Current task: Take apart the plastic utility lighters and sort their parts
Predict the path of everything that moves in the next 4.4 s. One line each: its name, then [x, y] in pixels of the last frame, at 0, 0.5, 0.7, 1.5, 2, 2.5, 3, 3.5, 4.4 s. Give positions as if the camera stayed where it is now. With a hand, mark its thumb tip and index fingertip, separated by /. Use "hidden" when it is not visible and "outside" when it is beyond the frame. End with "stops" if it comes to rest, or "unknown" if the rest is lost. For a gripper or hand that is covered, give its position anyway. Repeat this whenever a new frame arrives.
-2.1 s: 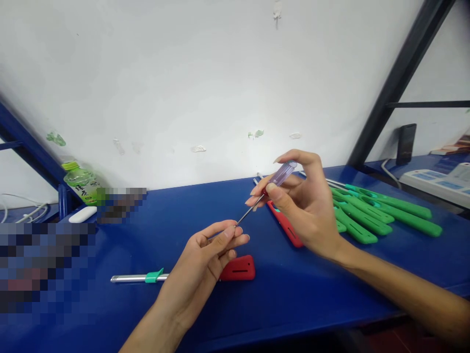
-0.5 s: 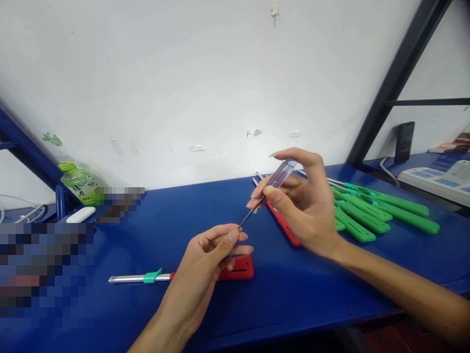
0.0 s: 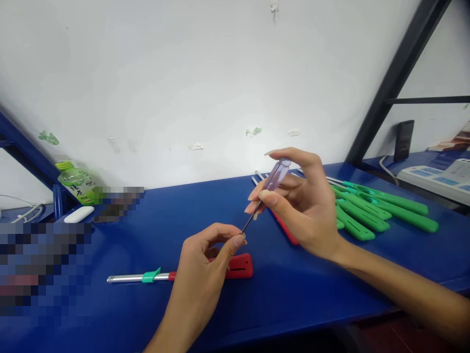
red utility lighter: [229, 268] [184, 273] [188, 271] [190, 270] [187, 270] [217, 270] [203, 271] [206, 272] [211, 272]
purple-handled screwdriver: [267, 191] [256, 214] [255, 224] [255, 228] [249, 235] [244, 235] [240, 236] [247, 229] [248, 235]
left hand: [246, 233]/[246, 240] [244, 252]/[251, 261] [245, 255]/[253, 267] [243, 254]/[251, 265] [241, 268]/[249, 258] [217, 271]/[226, 252] [159, 281]/[169, 272] [175, 286]/[183, 267] [195, 287]/[211, 267]
right hand: [258, 195]/[271, 159] [246, 229]/[247, 195] [247, 237]/[242, 211] [247, 241]/[245, 220] [245, 244]/[233, 228] [243, 235]/[223, 223] [241, 237]/[221, 227] [242, 235]/[232, 226] [246, 233]/[226, 227]

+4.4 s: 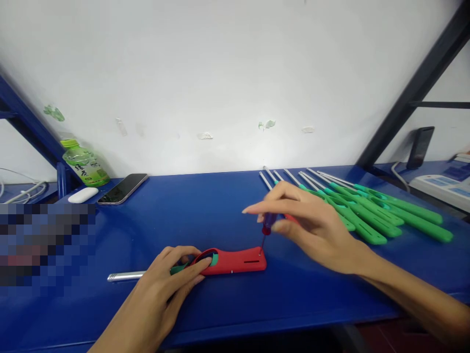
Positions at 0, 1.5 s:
right hand: [264, 224]/[244, 216] [268, 225]/[248, 227]

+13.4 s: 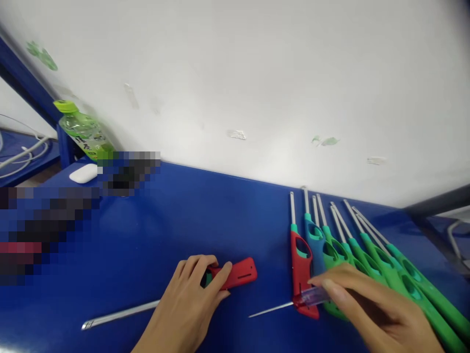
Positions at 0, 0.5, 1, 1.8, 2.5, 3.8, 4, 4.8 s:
purple-handled screwdriver: [297, 301] [294, 266] [288, 261] [290, 262] [277, 265] [278, 265] [279, 256] [276, 263]
right hand: [317, 283]/[311, 289] [317, 265]/[306, 259] [310, 258]/[298, 252] [314, 261]/[299, 257] [286, 266]/[269, 258] [284, 271]/[276, 271] [286, 269]/[279, 262] [288, 275]/[283, 280]

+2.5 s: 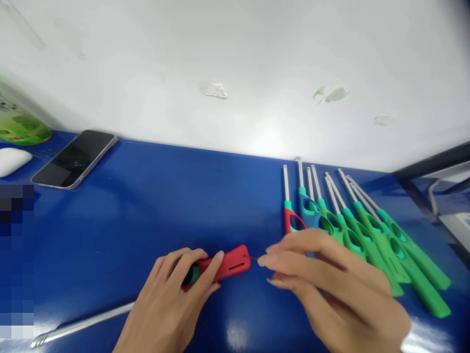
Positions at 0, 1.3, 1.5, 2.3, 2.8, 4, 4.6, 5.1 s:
purple-handled screwdriver: [273, 267] [275, 268] [276, 255] [272, 266] [275, 256] [275, 252] [281, 263] [288, 275]
right hand: [284, 263]/[263, 263] [283, 273]/[273, 280] [285, 268]/[276, 266] [289, 281]/[283, 294] [282, 264]/[276, 258] [287, 265]/[282, 258] unknown

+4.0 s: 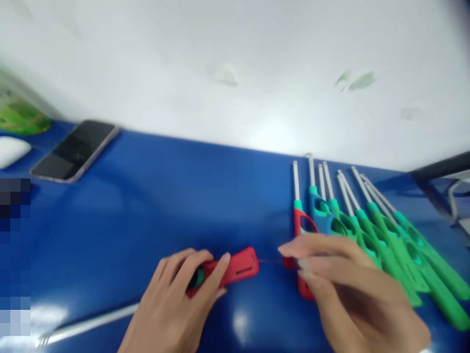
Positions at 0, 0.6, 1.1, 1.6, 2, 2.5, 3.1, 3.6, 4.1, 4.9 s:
red utility lighter: [210, 272] [209, 275] [209, 277] [219, 306] [220, 307] [224, 307] [223, 305] [223, 304] [221, 305] [252, 340]
purple-handled screwdriver: [290, 263] [300, 278] [311, 295] outside outside outside outside [370, 334] [364, 318] outside

